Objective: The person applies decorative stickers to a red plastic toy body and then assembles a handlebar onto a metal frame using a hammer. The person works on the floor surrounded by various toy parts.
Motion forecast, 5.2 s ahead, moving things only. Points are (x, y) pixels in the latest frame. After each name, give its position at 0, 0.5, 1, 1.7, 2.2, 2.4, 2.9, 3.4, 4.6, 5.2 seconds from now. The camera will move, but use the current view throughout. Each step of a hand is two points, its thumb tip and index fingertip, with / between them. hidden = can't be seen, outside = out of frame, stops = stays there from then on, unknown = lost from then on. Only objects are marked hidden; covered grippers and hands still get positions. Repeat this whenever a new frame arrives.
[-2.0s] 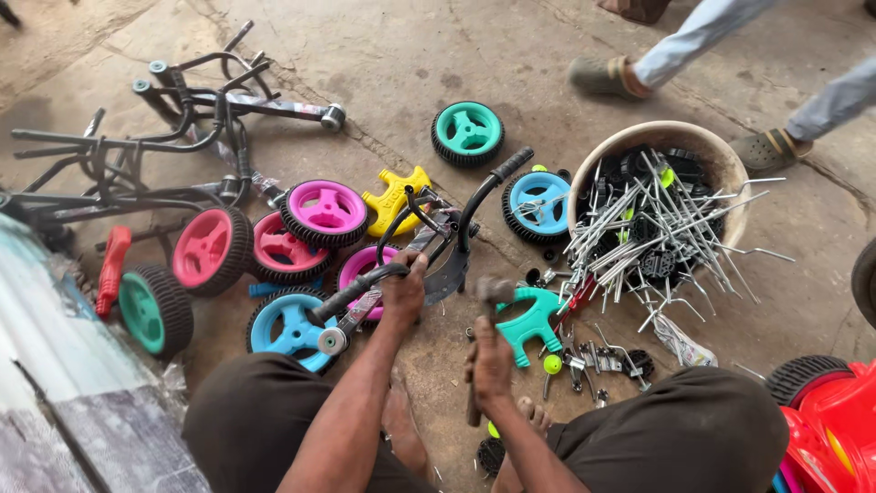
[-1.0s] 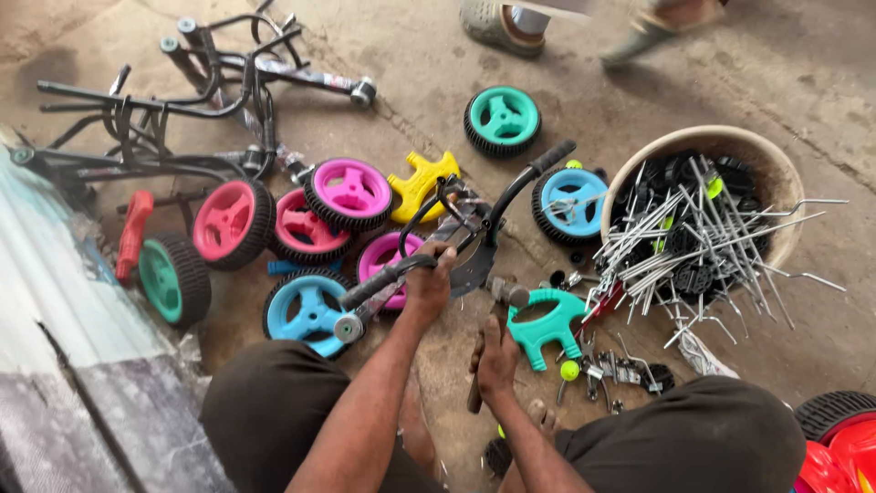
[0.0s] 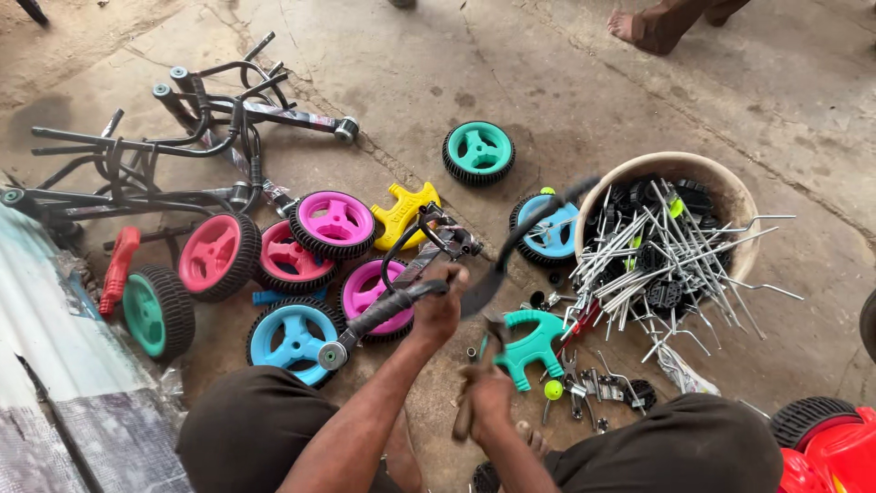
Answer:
hammer: (480, 370) (496, 364) (509, 351) (470, 396) (455, 403) stops
black handlebar with fork: (476, 288) (458, 275) (458, 276) (454, 291) (467, 297) (487, 292) (559, 255) (587, 259) (492, 272) (509, 242)
black metal tricycle frame: (418, 260) (418, 260) (418, 260) (418, 260) (418, 260) (398, 269) (415, 258) (478, 233) (481, 221) (491, 184)
left hand: (466, 275)/(462, 275) (445, 260)/(444, 261) (443, 254)/(440, 256) (456, 274)/(454, 276) (476, 282)/(473, 277) (386, 278)/(362, 270) (365, 348)/(351, 334) (472, 278)/(459, 256) (443, 231)/(480, 233) (488, 233)/(494, 240)
right hand: (459, 354)/(467, 357) (472, 347)/(477, 357) (487, 336)/(495, 345) (445, 374)/(457, 383) (458, 333)/(491, 311) (488, 315)/(508, 310) (564, 295)/(571, 292) (603, 301)/(608, 285) (524, 293)/(514, 290) (536, 254)/(529, 266)

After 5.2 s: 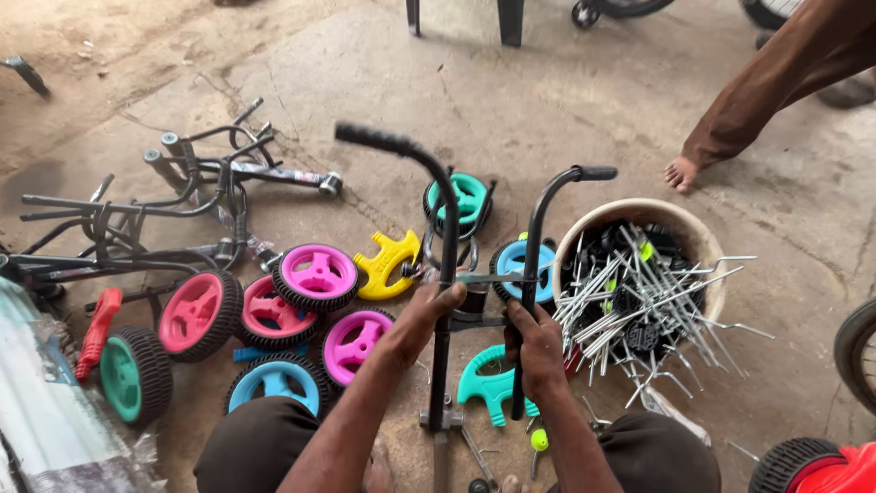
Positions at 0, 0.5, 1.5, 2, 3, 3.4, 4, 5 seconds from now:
black handlebar with fork: (486, 292) (481, 295) (480, 291) (481, 313) (474, 358) (477, 334) (472, 332) (443, 342)
black metal tricycle frame: (452, 249) (456, 249) (452, 254) (447, 262) (449, 286) (451, 275) (452, 277) (448, 254)
left hand: (463, 286)/(472, 290) (451, 299)/(472, 285) (458, 302)/(446, 295) (468, 309)/(462, 289) (463, 359)/(463, 337) (466, 331)/(467, 317) (467, 342)/(462, 313) (428, 353)/(411, 346)
right hand: (513, 303)/(507, 315) (477, 329)/(506, 315) (487, 317)/(500, 309) (492, 339)/(487, 307) (498, 376)/(475, 337) (495, 344)/(483, 319) (486, 346)/(491, 317) (457, 361)/(462, 335)

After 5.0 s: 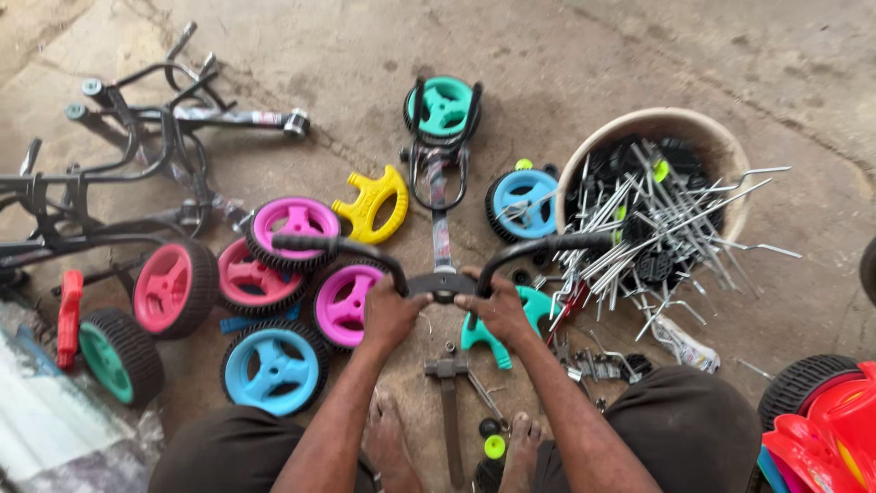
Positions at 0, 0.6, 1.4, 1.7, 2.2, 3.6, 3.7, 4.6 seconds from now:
black handlebar with fork: (442, 285) (456, 296) stops
left hand: (428, 299)/(409, 293) (439, 328)/(424, 317) (446, 343)/(429, 298) (455, 322)/(444, 295) (457, 324)/(447, 296) (802, 335)/(794, 307) (776, 386)/(760, 365) (655, 378)/(656, 366)
right hand: (459, 304)/(462, 276) (476, 310)/(475, 284) (468, 326)/(467, 289) (473, 325)/(468, 295) (472, 317)/(467, 296) (731, 407)/(738, 377) (651, 414)/(662, 399) (598, 460)/(604, 451)

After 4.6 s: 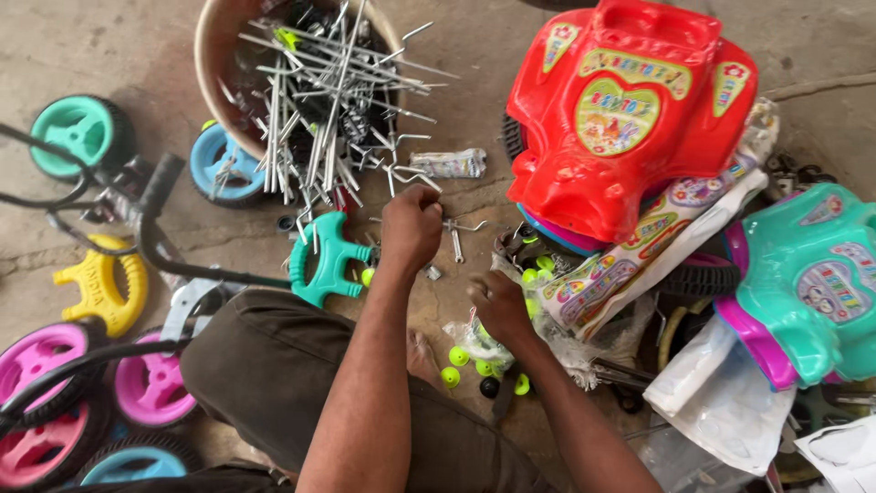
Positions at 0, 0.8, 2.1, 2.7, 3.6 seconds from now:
rolled sticker sheet: (657, 240) (657, 240) (707, 216) (660, 222) (660, 222)
red plastic toy body with stickers: (619, 116) (619, 116) (614, 110) (510, 40) (510, 40)
clear bag of neon green parts: (495, 333) (504, 305) (504, 317) (524, 313) (522, 317)
left hand: (435, 205)/(435, 194) (568, 348)/(570, 326) (520, 241)/(519, 230) (539, 227)/(539, 221) (520, 176)/(515, 169)
right hand: (474, 294)/(476, 282) (588, 342)/(584, 331) (652, 244)/(654, 230) (516, 368)/(517, 349) (499, 279)/(502, 260)

